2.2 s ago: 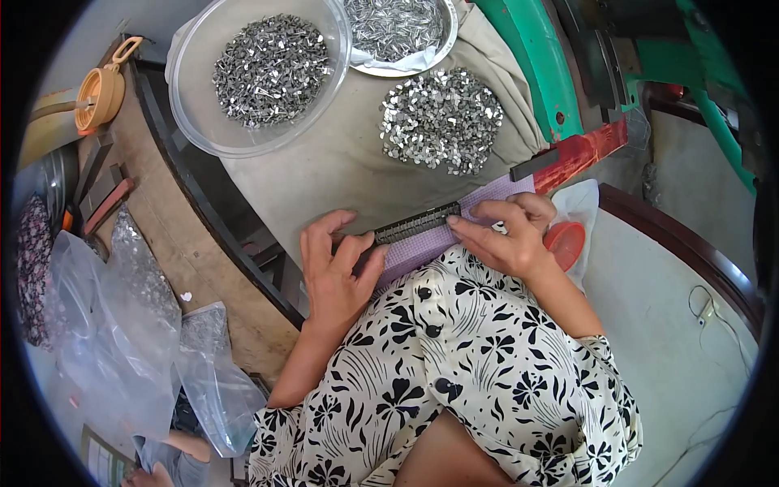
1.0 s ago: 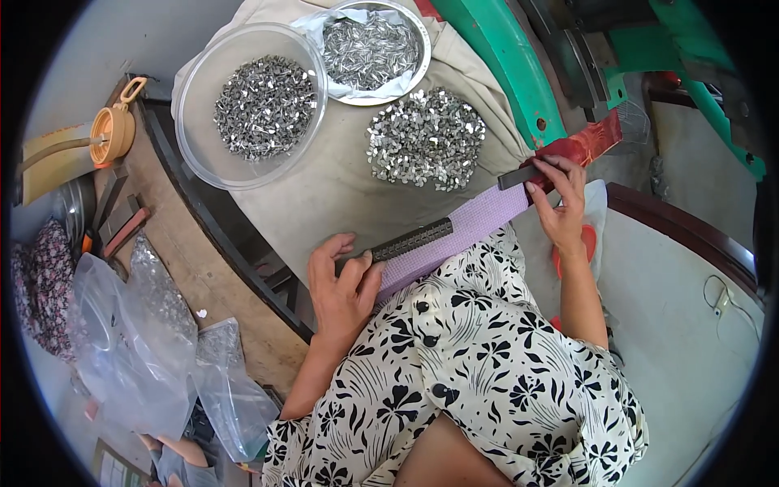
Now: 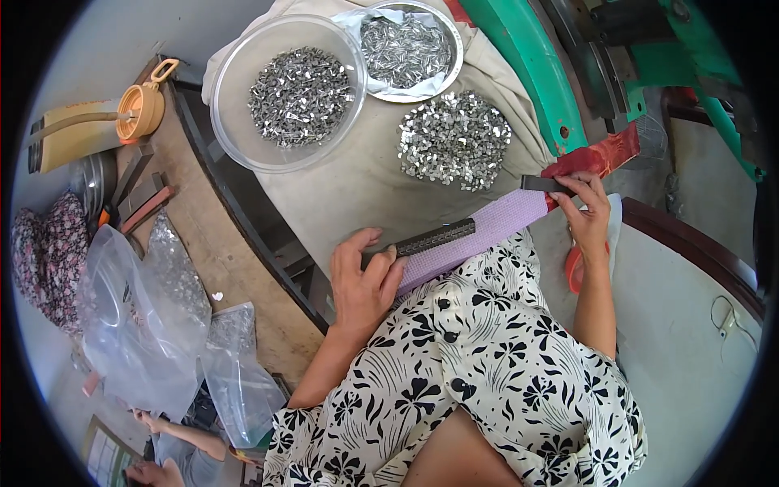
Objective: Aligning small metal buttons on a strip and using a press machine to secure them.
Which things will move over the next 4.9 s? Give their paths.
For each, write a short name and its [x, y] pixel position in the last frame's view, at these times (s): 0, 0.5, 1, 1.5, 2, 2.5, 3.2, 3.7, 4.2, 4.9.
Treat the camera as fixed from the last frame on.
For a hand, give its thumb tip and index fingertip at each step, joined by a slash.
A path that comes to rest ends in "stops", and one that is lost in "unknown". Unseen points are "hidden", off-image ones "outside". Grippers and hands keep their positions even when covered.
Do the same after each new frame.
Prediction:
perforated metal jig strip: [430, 239] [430, 238] [425, 235] [421, 235] [427, 231] [433, 238] [426, 209] [625, 139] [628, 124] [620, 132]
flat dark metal bar: [547, 185] [524, 208] [430, 241] [427, 241] [433, 239] [436, 243] [428, 216] [625, 148] [629, 133] [621, 138]
left hand: [398, 263]/[389, 253] [397, 262]/[387, 252] [386, 253]/[378, 255] [394, 254]/[383, 257] [393, 255]/[381, 259] [400, 268]/[391, 251] [385, 231]/[384, 208] [582, 115]/[587, 106] [613, 96]/[610, 91] [590, 133]/[601, 116]
right hand: [554, 197]/[560, 178] [533, 221]/[541, 199] [463, 243]/[459, 223] [454, 246]/[449, 226] [464, 244]/[465, 213] [474, 242]/[475, 221] [461, 215]/[460, 194] [618, 177]/[634, 165] [615, 164]/[628, 155] [601, 147]/[614, 136]

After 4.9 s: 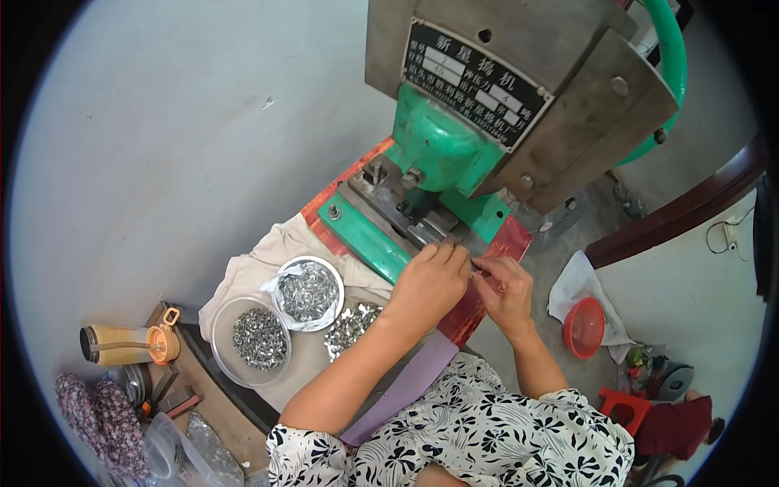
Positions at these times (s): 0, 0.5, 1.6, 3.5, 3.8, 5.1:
perforated metal jig strip: [470, 263] [442, 236] [438, 241] [423, 229] [419, 225] [415, 226]
flat dark metal bar: [473, 267] [446, 234] [442, 239] [427, 225] [423, 221] [419, 222]
green press handwheel: [672, 79] [672, 79] [672, 79] hidden [670, 36] hidden
left hand: [453, 278]/[457, 258] [446, 281]/[456, 252] [443, 277]/[403, 226] [435, 248]/[394, 203] [431, 240]/[389, 197] [432, 242]/[389, 199]
right hand: [474, 276]/[478, 261] [473, 236]/[469, 219] [500, 238]/[488, 241] unknown

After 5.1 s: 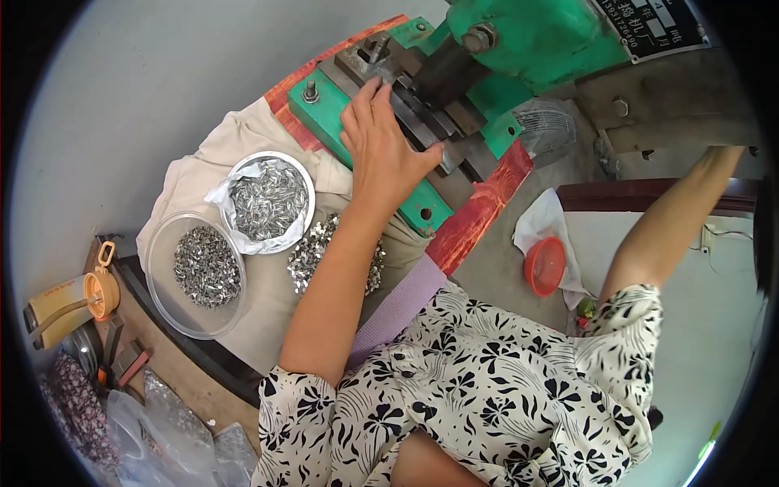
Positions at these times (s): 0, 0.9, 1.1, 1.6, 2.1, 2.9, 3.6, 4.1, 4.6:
perforated metal jig strip: [417, 123] [435, 154] [434, 151] [452, 139] [462, 128] [456, 140] [348, 257] [175, 249] [369, 316]
flat dark metal bar: [424, 119] [442, 150] [441, 147] [458, 136] [468, 125] [462, 137] [353, 268] [223, 262] [448, 241]
left hand: [431, 146]/[387, 85] [446, 181]/[402, 118] [447, 178]/[402, 116] [467, 177]/[421, 106] [469, 170]/[426, 106] [458, 164]/[423, 117] [312, 283]/[319, 261] [173, 275]/[162, 254] [348, 322]/[354, 322]
right hand: [724, 87]/[720, 78] [713, 94]/[715, 89] [706, 113]/[696, 96] [495, 114]/[488, 109] [493, 115]/[480, 110] [491, 173]/[495, 165] [373, 259]/[369, 229] [245, 249]/[233, 212] [472, 227]/[467, 221]

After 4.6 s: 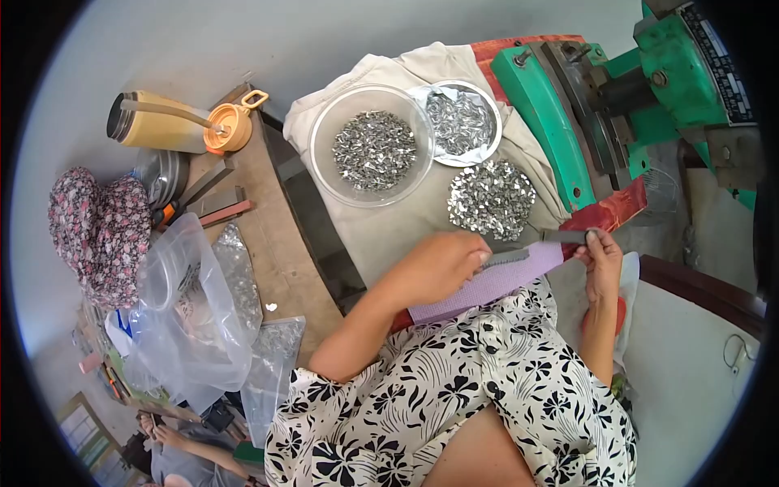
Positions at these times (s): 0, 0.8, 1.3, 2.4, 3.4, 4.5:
perforated metal jig strip: [499, 258] [463, 270] [456, 283] [460, 250] [472, 273] [472, 273]
left hand: [481, 254]/[480, 261] [443, 308]/[448, 291] [425, 293]/[436, 275] [431, 265]/[430, 255] [445, 248]/[446, 235] [438, 245]/[435, 235]
right hand: [588, 233]/[585, 227] [491, 277]/[487, 268] [480, 278]/[485, 270] [525, 248]/[535, 239] [490, 263]/[474, 235] [471, 260]/[474, 251]

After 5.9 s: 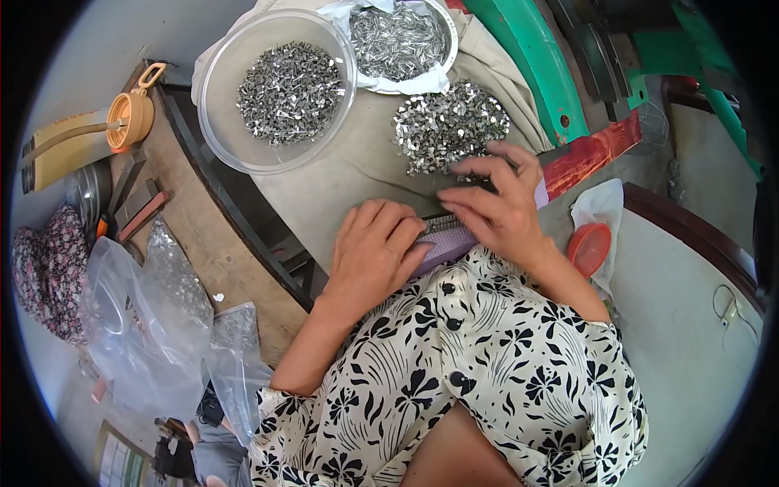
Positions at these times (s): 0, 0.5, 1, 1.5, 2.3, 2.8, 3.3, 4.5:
left hand: [418, 244]/[415, 232] [421, 243]/[416, 227] [430, 237]/[426, 228] [414, 192]/[407, 187] [389, 210]/[390, 199] [400, 212]/[400, 201] [406, 224]/[404, 215] [424, 246]/[421, 233]
right hand: [452, 206]/[448, 195] [438, 187]/[443, 179] [455, 178]/[448, 170] [468, 169]/[464, 160] [455, 231]/[455, 220] [440, 180]/[433, 171] [431, 189]/[432, 175] [465, 208]/[465, 198]

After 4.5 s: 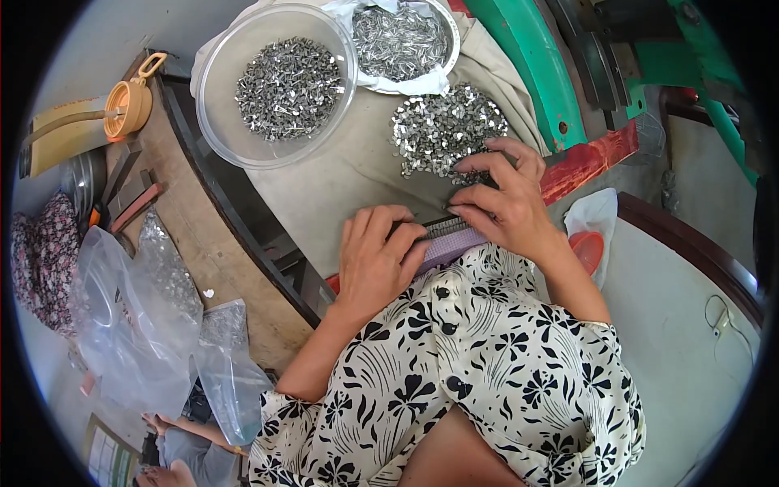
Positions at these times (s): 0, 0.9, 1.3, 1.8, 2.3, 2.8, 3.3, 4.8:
perforated metal jig strip: [441, 226] [423, 234] [435, 230] [435, 230] [429, 233] [436, 229] [444, 228] [436, 229]
left hand: [417, 248]/[415, 235] [402, 224]/[402, 212] [397, 212]/[394, 203] [371, 207]/[376, 194] [387, 206]/[383, 199] [388, 209]/[384, 202] [418, 238]/[417, 228] [425, 248]/[417, 231]
right hand: [460, 211]/[460, 202] [443, 235]/[445, 223] [438, 187]/[436, 178] [430, 185]/[427, 178] [454, 227]/[456, 220] [427, 180]/[423, 176] [416, 182]/[416, 172] [464, 220]/[461, 213]

